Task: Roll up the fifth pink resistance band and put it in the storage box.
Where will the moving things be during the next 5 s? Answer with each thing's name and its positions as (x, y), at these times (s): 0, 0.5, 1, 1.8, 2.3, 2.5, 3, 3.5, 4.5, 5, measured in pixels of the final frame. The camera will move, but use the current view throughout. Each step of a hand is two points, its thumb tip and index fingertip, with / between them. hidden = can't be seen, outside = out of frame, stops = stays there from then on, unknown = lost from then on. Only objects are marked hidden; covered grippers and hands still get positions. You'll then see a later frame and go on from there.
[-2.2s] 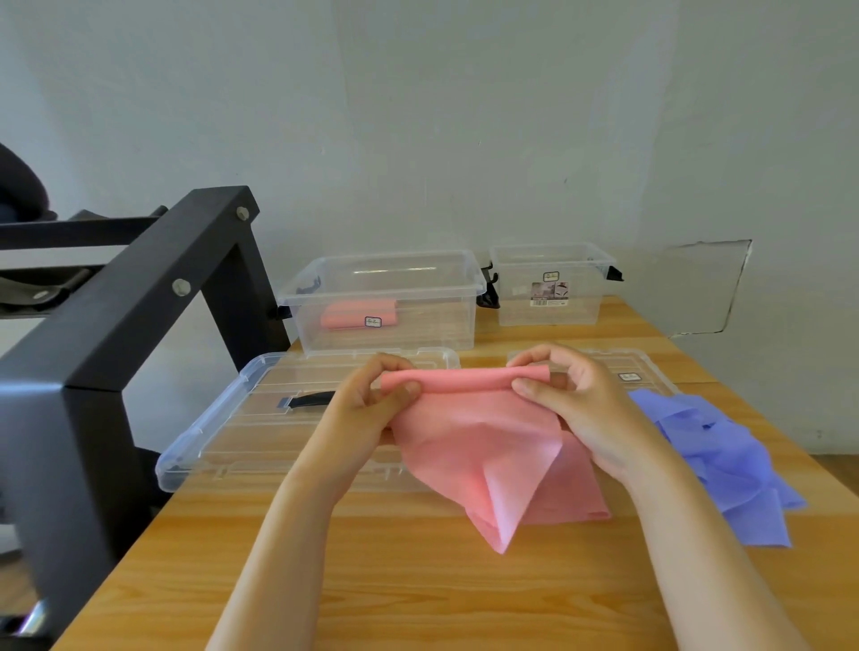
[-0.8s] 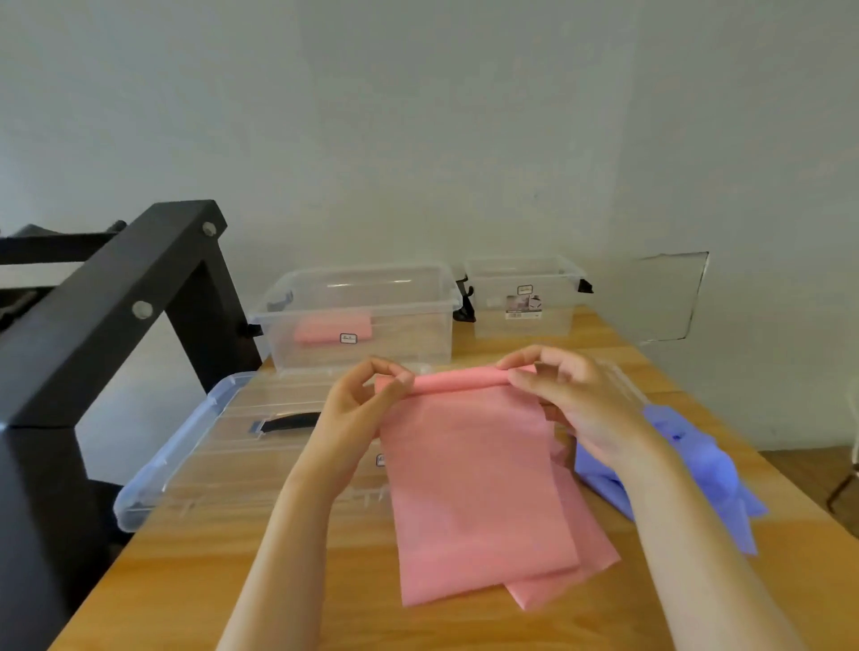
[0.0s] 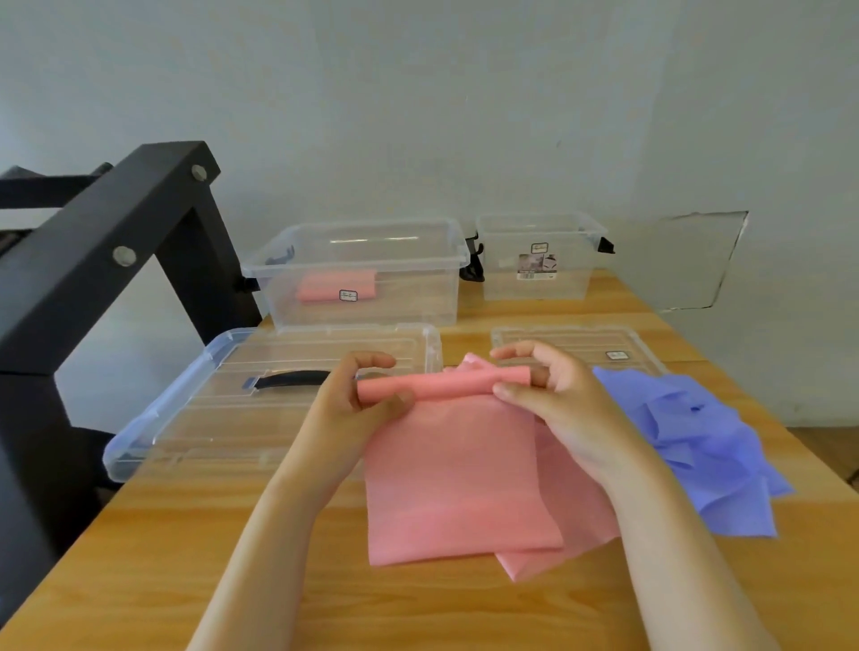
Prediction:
pink resistance band: (456, 450) (467, 442) (459, 438) (469, 433) (474, 429) (473, 428) (473, 407) (515, 69) (476, 333) (483, 429)
left hand: (409, 391)/(399, 365) (431, 390)/(416, 370) (426, 378)/(414, 376) (417, 386)/(404, 370) (423, 378)/(410, 361) (422, 383)/(412, 371) (423, 335)/(406, 319) outside (409, 206)/(401, 190) (416, 344)/(413, 324)
right hand: (492, 387)/(488, 367) (492, 374)/(505, 363) (480, 382)/(484, 366) (481, 376)/(483, 364) (482, 374)/(489, 356) (488, 368)/(495, 350) (502, 336)/(510, 320) outside (516, 199)/(529, 167) (497, 333)/(503, 324)

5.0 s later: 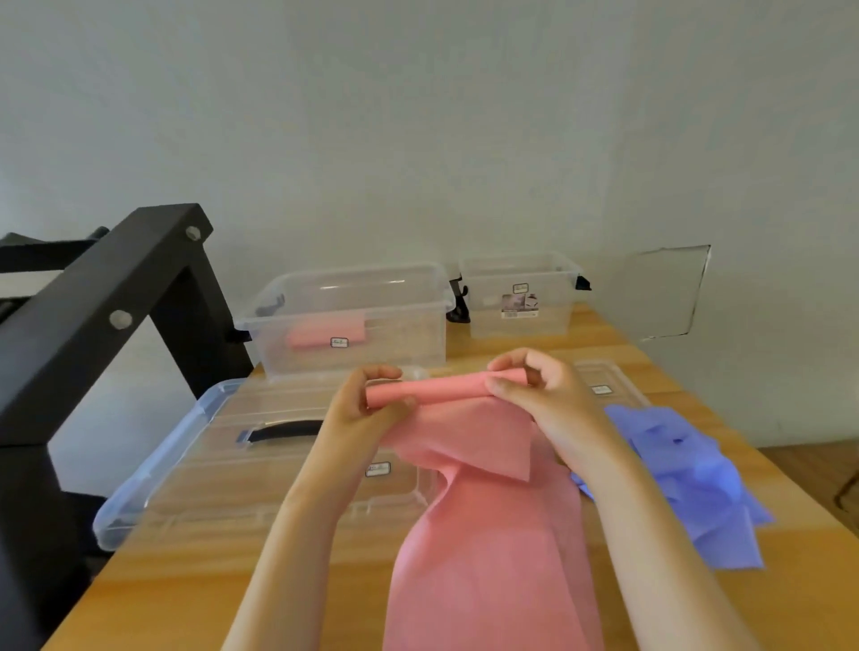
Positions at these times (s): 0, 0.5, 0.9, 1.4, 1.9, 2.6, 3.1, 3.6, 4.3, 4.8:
pink resistance band: (476, 477) (479, 512) (469, 478) (465, 494) (464, 494) stops
left hand: (408, 395)/(405, 375) (415, 417)/(415, 412) (412, 411)/(414, 412) (419, 427)/(408, 412) (424, 424)/(412, 410) (417, 429)/(407, 411) (419, 421)/(401, 411) (413, 423)/(398, 410) (428, 422)/(411, 411) (414, 432)/(398, 409)
right hand: (484, 381)/(489, 373) (492, 411)/(495, 395) (485, 412)/(491, 400) (489, 412)/(492, 394) (491, 414)/(491, 399) (488, 413)/(486, 401) (478, 404)/(484, 367) (488, 416)/(485, 395) (484, 425)/(488, 403) (481, 419)/(482, 405)

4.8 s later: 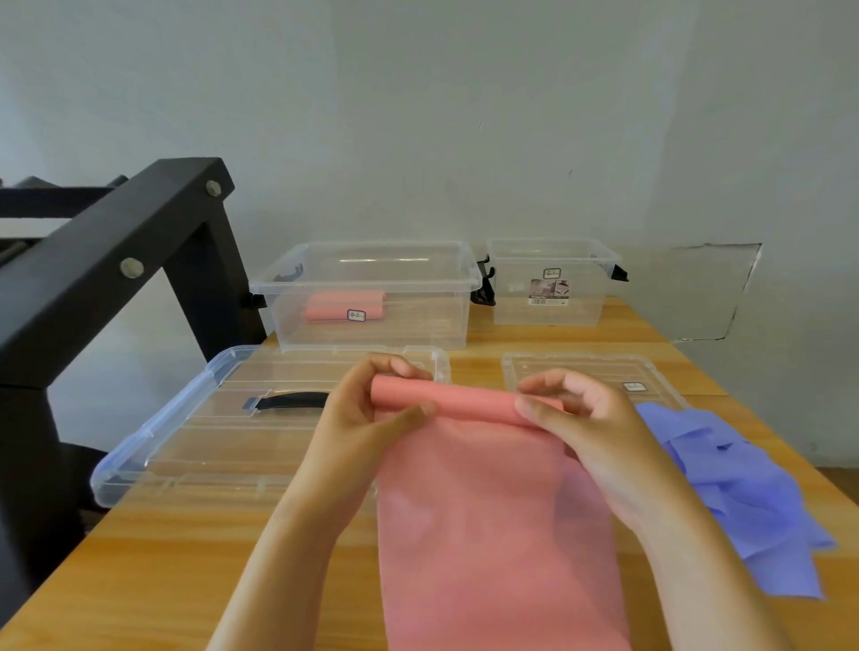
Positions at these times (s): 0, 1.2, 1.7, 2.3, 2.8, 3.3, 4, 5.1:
pink resistance band: (481, 483) (477, 471) (489, 457) (487, 444) (489, 441) (500, 441) stops
left hand: (436, 407)/(420, 381) (437, 397)/(429, 380) (433, 386)/(435, 387) (436, 404)/(428, 382) (439, 402)/(429, 390) (445, 403)/(449, 403) (438, 403)/(435, 387) (428, 389)/(425, 380)
right hand: (510, 401)/(514, 385) (510, 397)/(512, 396) (514, 400)/(522, 379) (515, 395)/(514, 388) (515, 397)/(521, 383) (524, 390)/(529, 383) (525, 396)/(524, 379) (526, 405)/(536, 380)

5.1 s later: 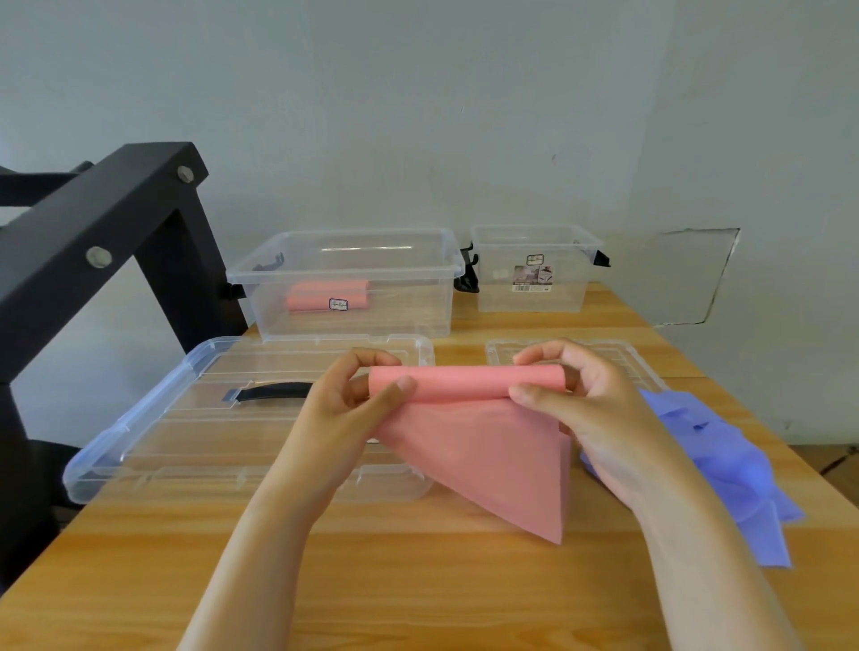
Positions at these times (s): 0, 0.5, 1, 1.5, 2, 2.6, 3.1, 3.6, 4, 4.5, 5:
pink resistance band: (478, 419) (476, 422) (473, 421) (471, 422) (485, 454) (464, 461) (456, 462) (458, 459) (462, 455) (462, 453) (440, 460)
left hand: (407, 375)/(405, 367) (410, 382)/(405, 371) (418, 393)/(405, 370) (434, 399)/(417, 385) (445, 414)/(436, 407) (415, 440)/(408, 406) (408, 433)/(407, 432) (407, 426)/(409, 410) (408, 433)/(392, 379) (400, 411)/(397, 402) (369, 397)/(371, 382)
right hand: (505, 388)/(514, 364) (498, 386)/(503, 372) (500, 383)/(506, 362) (503, 388)/(505, 373) (513, 411)/(514, 395) (486, 417)/(482, 392) (477, 427)/(474, 402) (476, 432)/(478, 402) (487, 405)/(495, 388) (480, 414)/(490, 388) (463, 411)/(468, 396)

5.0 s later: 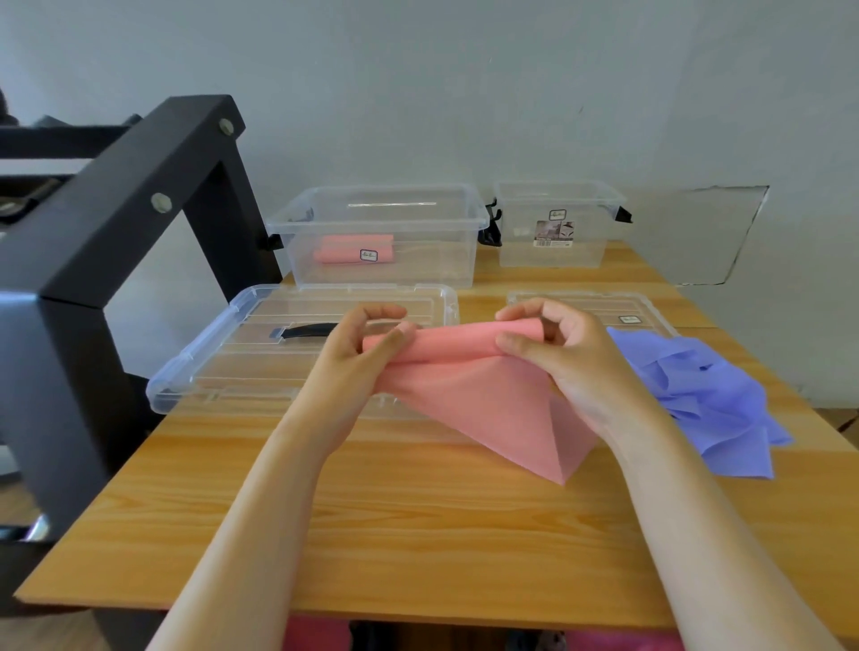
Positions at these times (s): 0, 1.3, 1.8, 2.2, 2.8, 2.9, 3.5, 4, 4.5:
pink resistance band: (470, 376) (437, 378) (441, 367) (439, 364) (438, 358) (437, 356) (436, 352) (437, 335) (411, 292)
left hand: (409, 323)/(410, 312) (404, 343)/(394, 318) (396, 325)/(402, 323) (393, 329)/(401, 329) (400, 339)/(389, 322) (394, 328)/(397, 330) (401, 350)/(393, 332) (391, 328)/(400, 324) (368, 300)/(369, 291)
right hand: (491, 336)/(496, 320) (469, 330)/(475, 319) (467, 330)/(479, 316) (473, 332)/(480, 314) (467, 334)/(470, 324) (469, 334)/(474, 318) (467, 334)/(471, 323) (468, 339)/(475, 313) (458, 293)/(463, 276)

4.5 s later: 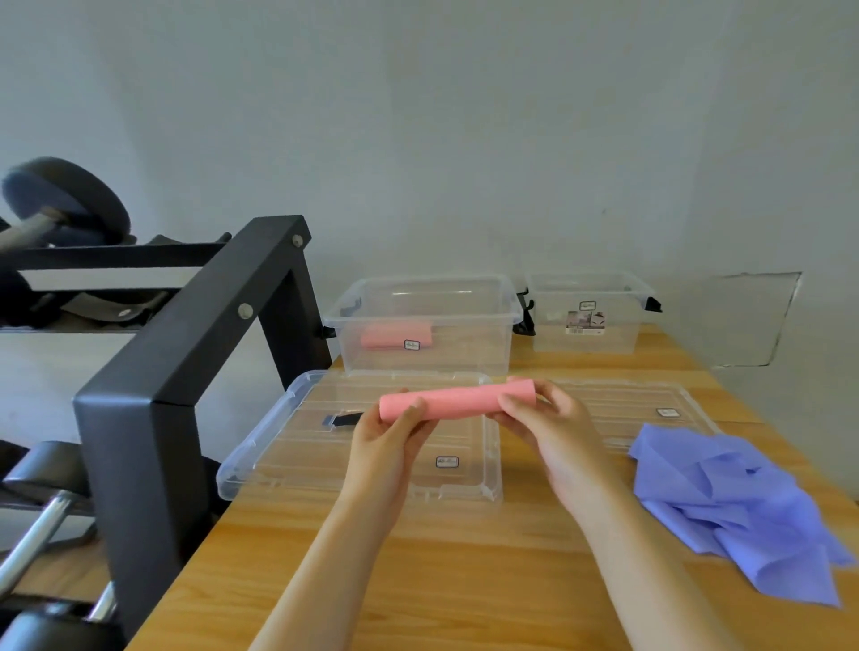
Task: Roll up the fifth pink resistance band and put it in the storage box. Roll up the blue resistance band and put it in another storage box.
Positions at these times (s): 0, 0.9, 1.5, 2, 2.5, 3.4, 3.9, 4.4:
pink resistance band: (458, 401) (420, 321) (402, 276) (399, 316) (399, 345) (399, 331) stops
left hand: (418, 404)/(417, 393) (382, 321)/(387, 318) (381, 284)/(378, 284) (382, 324)/(383, 317) (374, 357)/(377, 345) (391, 313)/(395, 308) (456, 274)/(457, 273) (517, 383)/(526, 370)
right hand: (499, 399)/(503, 382) (458, 318)/(462, 308) (435, 282)/(435, 275) (428, 325)/(429, 320) (426, 349)/(433, 351) (441, 317)/(435, 315) (468, 283)/(462, 279) (536, 375)/(532, 366)

